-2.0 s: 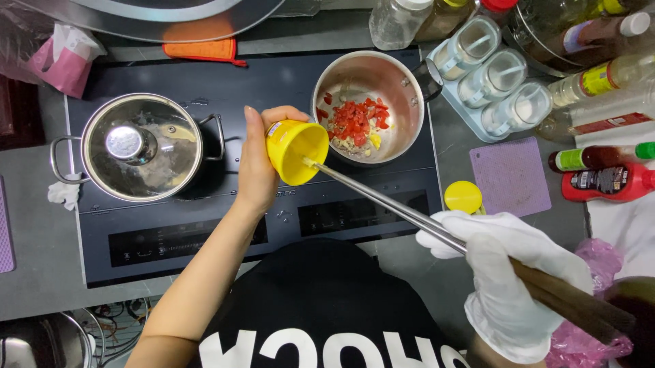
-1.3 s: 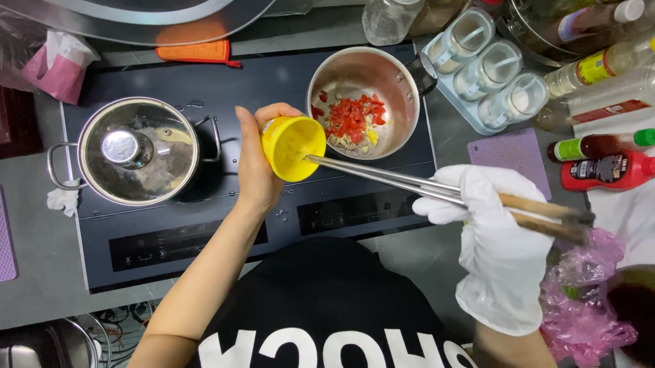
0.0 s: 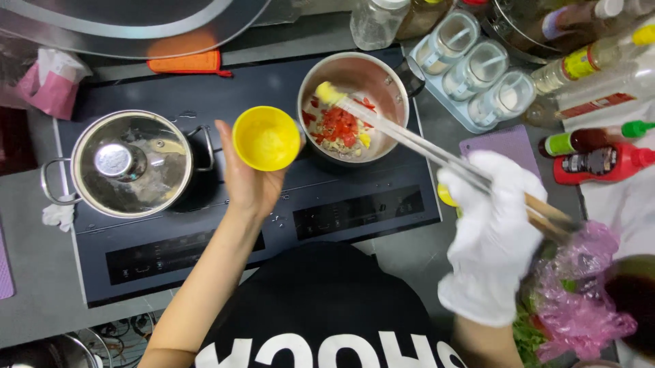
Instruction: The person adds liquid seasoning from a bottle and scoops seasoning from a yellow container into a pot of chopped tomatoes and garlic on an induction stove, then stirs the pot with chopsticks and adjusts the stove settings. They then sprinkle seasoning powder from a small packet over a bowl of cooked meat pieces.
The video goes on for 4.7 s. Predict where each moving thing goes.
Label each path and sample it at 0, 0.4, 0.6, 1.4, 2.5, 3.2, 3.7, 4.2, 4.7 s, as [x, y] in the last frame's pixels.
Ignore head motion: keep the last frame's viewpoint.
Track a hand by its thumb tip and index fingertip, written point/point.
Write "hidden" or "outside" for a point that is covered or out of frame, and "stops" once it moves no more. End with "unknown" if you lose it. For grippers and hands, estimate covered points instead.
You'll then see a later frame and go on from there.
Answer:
small yellow plastic tub: [266, 138] [241, 164] [248, 173] [390, 201] [462, 231] [469, 218] [462, 218] [459, 224] [463, 225]
round yellow tub lid: [446, 193] [446, 193] [446, 193] [442, 209] [473, 234] [479, 221] [473, 219] [470, 225] [475, 225]
long metal chopsticks with wooden handles: [450, 164] [390, 151] [374, 155] [321, 140] stops
dollop of yellow butter: [327, 93] [360, 124] [359, 120] stops
left hand: [214, 125]/[267, 113] [189, 150]/[234, 137] [198, 155]/[243, 147] [358, 154]/[388, 168] [449, 242]/[452, 201] [453, 232]/[466, 186] [440, 233]/[469, 198] [436, 238]/[467, 210] [447, 248]/[482, 216]
right hand: [501, 170]/[479, 162] [397, 150]/[396, 140] [374, 173]/[375, 150] [435, 226]/[479, 163] [494, 236]/[466, 207] [492, 226]/[468, 197] [486, 220]/[459, 199] [479, 222]/[451, 199] [491, 223]/[454, 200]

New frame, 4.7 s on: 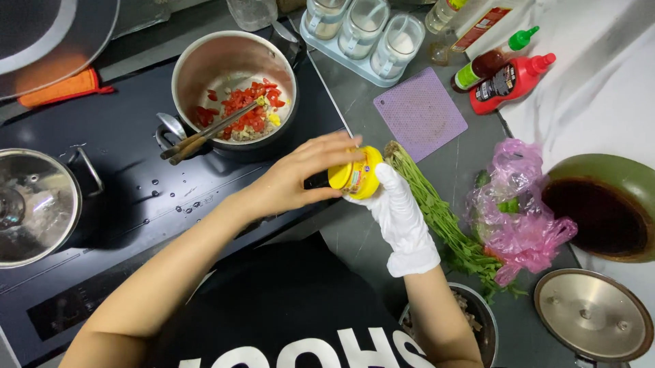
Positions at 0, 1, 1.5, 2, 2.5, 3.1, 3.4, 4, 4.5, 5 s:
small yellow plastic tub: [352, 173] [338, 175] [428, 121] stops
round yellow tub lid: [372, 171] [351, 179] [429, 117] stops
long metal chopsticks with wooden handles: [210, 132] [210, 132] [210, 132] [210, 132] [210, 132] [210, 132] [210, 132] [210, 132] [278, 100] [295, 104]
dollop of yellow butter: [261, 101] [261, 101] [261, 101] [261, 101] [261, 101] [261, 101] [261, 101] [261, 101] [255, 106] [250, 110]
left hand: [344, 201]/[361, 157] [334, 179]/[339, 161] [264, 181]/[272, 175] [173, 193]/[182, 185] [173, 199]/[182, 189] [163, 191]/[173, 181] [160, 194]/[170, 185] [160, 183]/[168, 172] [147, 176]/[151, 166] [176, 138]/[167, 132]
right hand: [384, 164]/[358, 154] [338, 212]/[352, 152] [411, 127]/[441, 103] [344, 199]/[329, 169] [268, 211]/[292, 156] [295, 192]/[334, 150] [302, 191]/[333, 149] [206, 176]/[195, 135] [250, 93]/[251, 90] [284, 90]/[286, 85]

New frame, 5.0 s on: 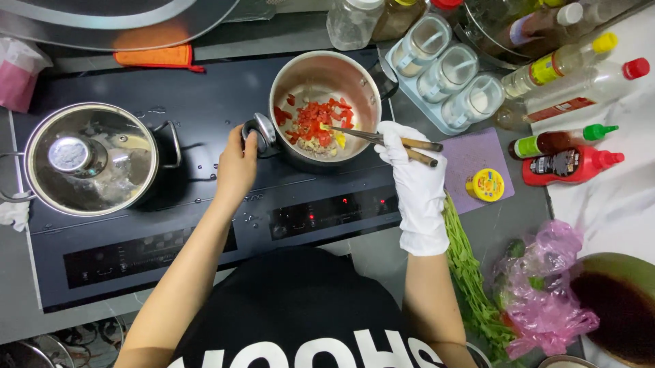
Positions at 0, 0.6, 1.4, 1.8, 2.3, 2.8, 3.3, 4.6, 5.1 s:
long metal chopsticks with wooden handles: [383, 140] [381, 137] [391, 138] [374, 147] [364, 151] [370, 130] [372, 133] [339, 134] [370, 106]
dollop of yellow butter: [324, 126] [338, 129] [336, 111] [328, 122] [313, 124] hidden hidden hidden hidden
right hand: [389, 132]/[387, 126] [379, 126]/[376, 125] [397, 132]/[392, 126] [377, 139]/[373, 138] [360, 145]/[356, 139] [361, 133]/[362, 123] [372, 125]/[370, 121] [338, 126]/[330, 121] [364, 95]/[362, 95]

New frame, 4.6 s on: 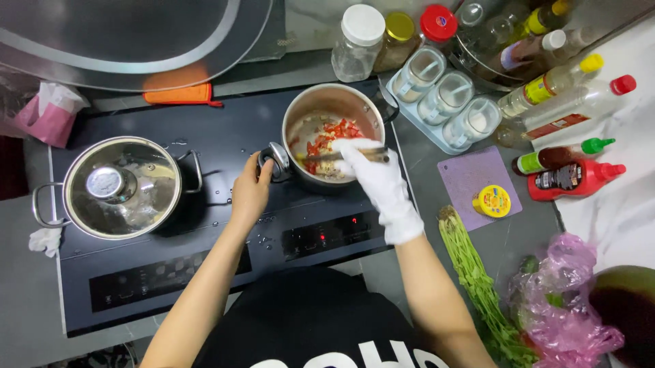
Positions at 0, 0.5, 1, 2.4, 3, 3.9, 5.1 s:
long metal chopsticks with wooden handles: [346, 156] [373, 131] [384, 144] [375, 157] [377, 155] [353, 169] [380, 156]
right hand: [344, 149]/[337, 145] [367, 121]/[365, 121] [374, 132]/[374, 139] [370, 151]/[367, 144] [367, 153]/[366, 143] [354, 162]/[347, 156] [371, 148]/[366, 144]

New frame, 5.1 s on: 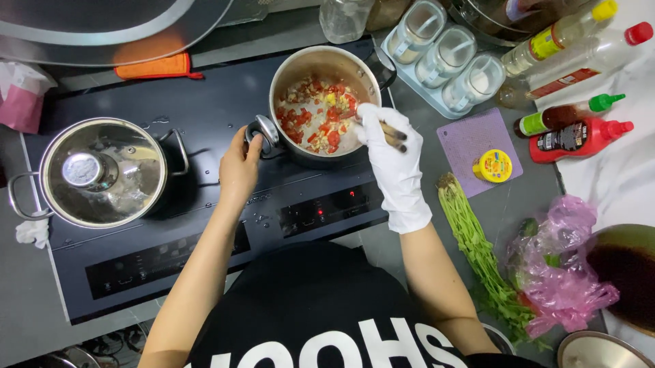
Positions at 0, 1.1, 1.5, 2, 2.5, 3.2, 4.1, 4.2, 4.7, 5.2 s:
long metal chopsticks with wooden handles: [377, 126] [364, 147] [361, 146] [341, 147] [351, 147] [368, 129] [342, 142] [342, 142] hidden hidden
left hand: [259, 138]/[246, 127] [338, 220]/[358, 209] [321, 216]/[337, 195] [240, 140]/[240, 137] [249, 135]/[247, 130] [248, 132]/[246, 125] [285, 195]/[285, 181] [304, 221]/[309, 208] [398, 336]/[406, 329] outside/[488, 365]
right hand: [366, 118]/[362, 112] [366, 144]/[361, 134] [363, 149]/[363, 137] [347, 141]/[339, 134] [356, 136]/[347, 135] [368, 127]/[363, 121] [418, 236]/[433, 208] [437, 279]/[451, 260] outside outside

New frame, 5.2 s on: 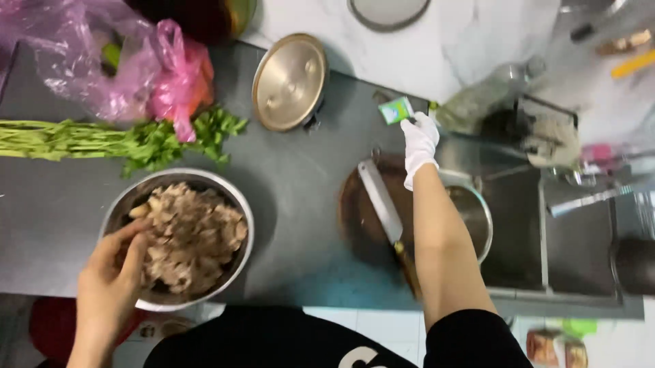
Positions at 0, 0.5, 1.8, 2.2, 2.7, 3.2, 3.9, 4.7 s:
small green seasoning packet: [395, 110] [394, 96] [210, 271] [190, 278] [139, 270] [190, 248] [269, 208] [437, 190]
left hand: [139, 238]/[142, 225] [200, 224]/[196, 211] [197, 271]/[194, 254] [176, 274]/[155, 276] [125, 265]/[117, 262] [165, 238]/[174, 232] [244, 192]/[255, 186] [252, 184]/[260, 174]
right hand: [401, 119]/[411, 110] [412, 99]/[413, 85] [212, 250]/[206, 242] [188, 258]/[183, 255] [143, 243]/[137, 237] [211, 271]/[202, 258] [461, 182]/[480, 174] [340, 178]/[337, 175]

